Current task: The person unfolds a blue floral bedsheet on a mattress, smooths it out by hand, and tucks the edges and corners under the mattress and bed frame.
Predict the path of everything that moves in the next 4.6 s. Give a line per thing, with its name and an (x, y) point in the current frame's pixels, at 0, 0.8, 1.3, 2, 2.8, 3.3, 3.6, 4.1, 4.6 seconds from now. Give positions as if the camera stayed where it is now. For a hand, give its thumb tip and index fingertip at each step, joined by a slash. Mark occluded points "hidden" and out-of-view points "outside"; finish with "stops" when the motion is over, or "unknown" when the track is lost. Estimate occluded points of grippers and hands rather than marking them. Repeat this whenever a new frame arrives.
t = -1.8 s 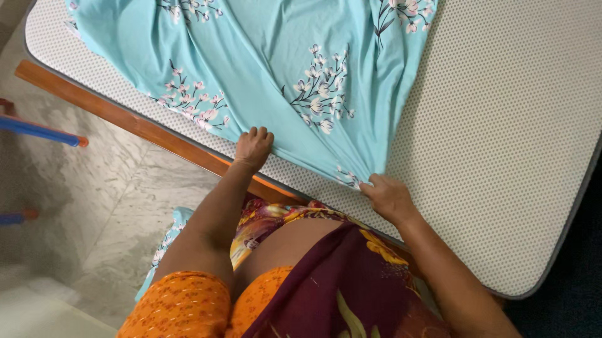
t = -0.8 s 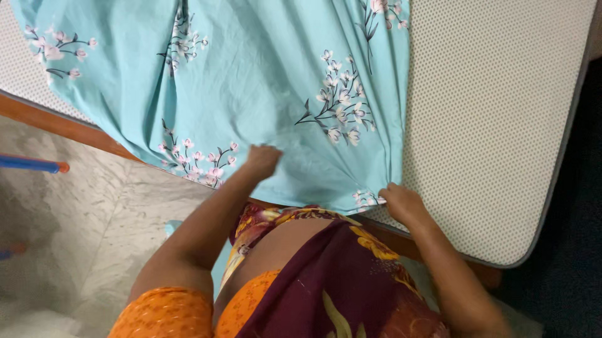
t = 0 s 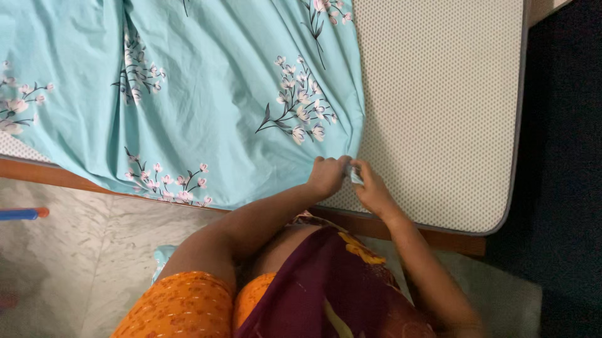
blue floral bedsheet: (193, 94) (184, 85) (185, 80) (213, 102) (288, 101) (311, 105) (321, 104) (323, 102) (334, 104)
left hand: (342, 173)/(348, 161) (341, 180)/(344, 173) (337, 183)/(343, 176) (359, 184)/(365, 180) (390, 192)/(394, 189) (408, 193)/(410, 188) (408, 173)/(409, 165) (382, 181)/(384, 174) (342, 176)/(343, 174)
right hand: (356, 185)/(355, 164) (352, 139)/(347, 141) (360, 123)/(351, 124) (384, 107)/(372, 107) (499, 48)/(506, 42) (451, 137)/(446, 132) (420, 187)/(411, 156) (448, 181)/(433, 172) (542, 158)/(528, 150)

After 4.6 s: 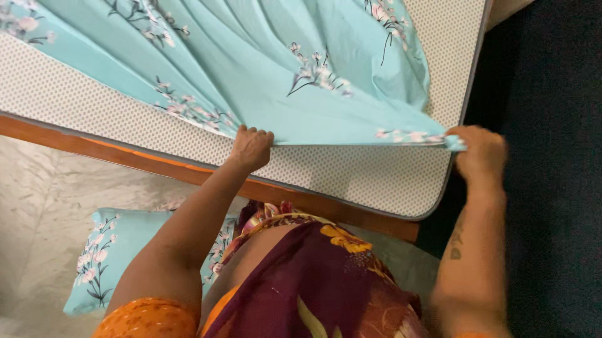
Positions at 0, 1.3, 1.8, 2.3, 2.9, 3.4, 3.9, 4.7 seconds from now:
blue floral bedsheet: (249, 61) (274, 97) (279, 104) (299, 116) (290, 121) (300, 126) (315, 137) (313, 129)
left hand: (264, 146)/(266, 144) (247, 195)/(249, 191) (267, 201)/(268, 199) (295, 217)/(293, 215) (292, 217)/(288, 213) (393, 221)/(412, 199) (422, 227)/(439, 197) (422, 225)/(438, 194)
right hand: (464, 144)/(451, 134) (418, 204)/(418, 205) (453, 198)/(462, 195) (460, 218)/(465, 216) (426, 223)/(426, 218) (428, 200)/(432, 201) (435, 207)/(441, 202) (422, 208)/(409, 200)

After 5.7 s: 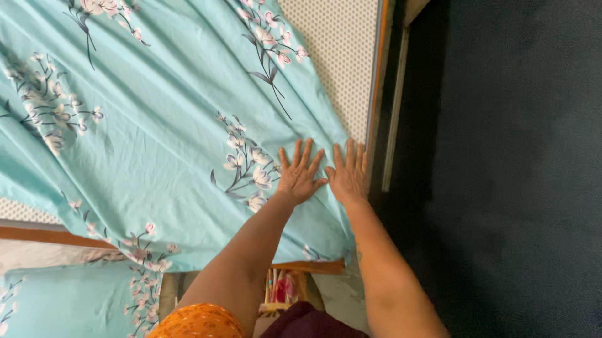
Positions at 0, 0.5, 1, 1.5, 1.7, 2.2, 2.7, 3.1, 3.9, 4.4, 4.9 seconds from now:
blue floral bedsheet: (169, 122) (173, 108) (171, 108) (183, 121) (180, 128) (168, 121) (161, 114) (159, 110) (168, 110) (174, 109) (177, 119)
left hand: (327, 181)/(321, 150) (323, 161)/(323, 135) (321, 163)/(324, 138) (323, 160)/(323, 135) (326, 157)/(322, 129) (326, 166)/(318, 126) (329, 165)/(319, 127) (328, 166)/(316, 128) (322, 161)/(315, 126) (312, 146)/(315, 125) (313, 139)/(313, 123)
right hand: (327, 169)/(337, 145) (325, 146)/(335, 124) (325, 146)/(336, 127) (324, 147)/(335, 126) (325, 147)/(333, 120) (355, 153)/(331, 132) (351, 143)/(331, 133) (350, 148)/(326, 129) (347, 150)/(329, 138) (321, 102)/(325, 93) (318, 117)/(316, 102)

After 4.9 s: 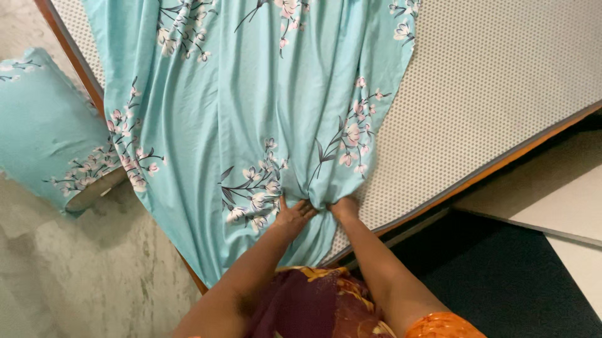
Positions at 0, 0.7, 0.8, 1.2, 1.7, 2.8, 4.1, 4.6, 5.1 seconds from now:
blue floral bedsheet: (245, 108) (259, 97) (269, 95) (288, 103) (299, 93) (313, 96) (333, 97) (336, 102) (332, 108)
left hand: (304, 219)/(316, 209) (304, 219)/(313, 208) (302, 223)/(314, 210) (300, 224)/(293, 201) (313, 185)/(312, 176) (328, 202)/(320, 205) (408, 148)/(406, 143) (416, 161)/(418, 161) (373, 188)/(376, 189)
right hand: (325, 206)/(336, 194) (328, 195)/(328, 192) (335, 185)/(336, 189) (330, 174)/(332, 174) (325, 181)/(320, 166) (369, 160)/(374, 151) (417, 146)/(421, 141) (448, 80)/(445, 81) (479, 45)/(470, 37)

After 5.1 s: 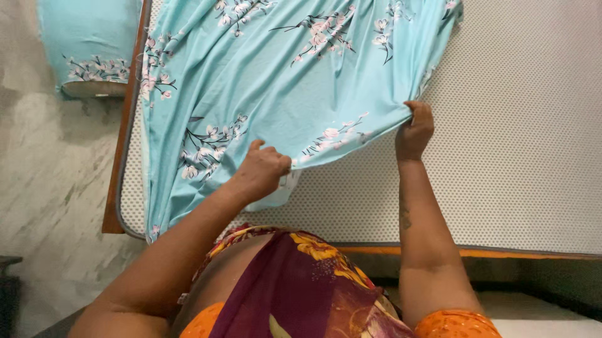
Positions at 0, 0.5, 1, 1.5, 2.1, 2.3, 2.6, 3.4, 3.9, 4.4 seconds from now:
blue floral bedsheet: (282, 89) (263, 87) (283, 92) (316, 86) (316, 83) (326, 85) (340, 85) (330, 87) (357, 90) (332, 93)
left hand: (280, 170)/(282, 172) (289, 154)/(290, 141) (360, 148)/(368, 121) (378, 162)/(389, 161) (358, 167)/(367, 170) (343, 165)/(353, 166) (416, 161)/(408, 125) (439, 155)/(432, 154) (437, 153)/(434, 155) (388, 165)/(392, 163)
right hand: (414, 114)/(409, 103) (370, 134)/(360, 123) (376, 136)/(375, 132) (433, 92)/(429, 88) (447, 80)/(445, 77) (487, 77)/(487, 81) (424, 121)/(429, 115) (451, 96)/(452, 89) (597, 72)/(601, 64) (457, 150)/(452, 142)

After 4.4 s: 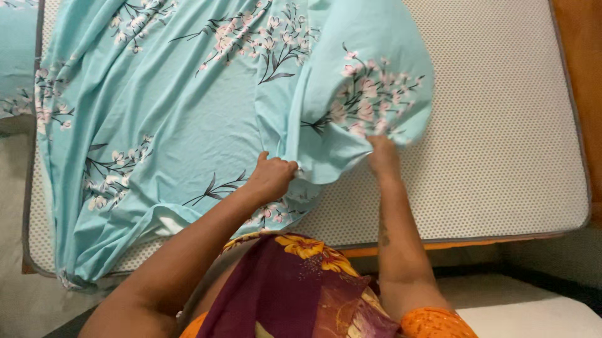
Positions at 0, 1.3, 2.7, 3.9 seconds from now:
blue floral bedsheet: (216, 108) (176, 132) (296, 92) (315, 106)
left hand: (286, 177)/(291, 173) (298, 164)/(308, 160) (386, 143)/(390, 141) (420, 159)/(424, 157)
right hand: (372, 148)/(368, 140) (361, 154)/(354, 146) outside (478, 144)/(478, 139)

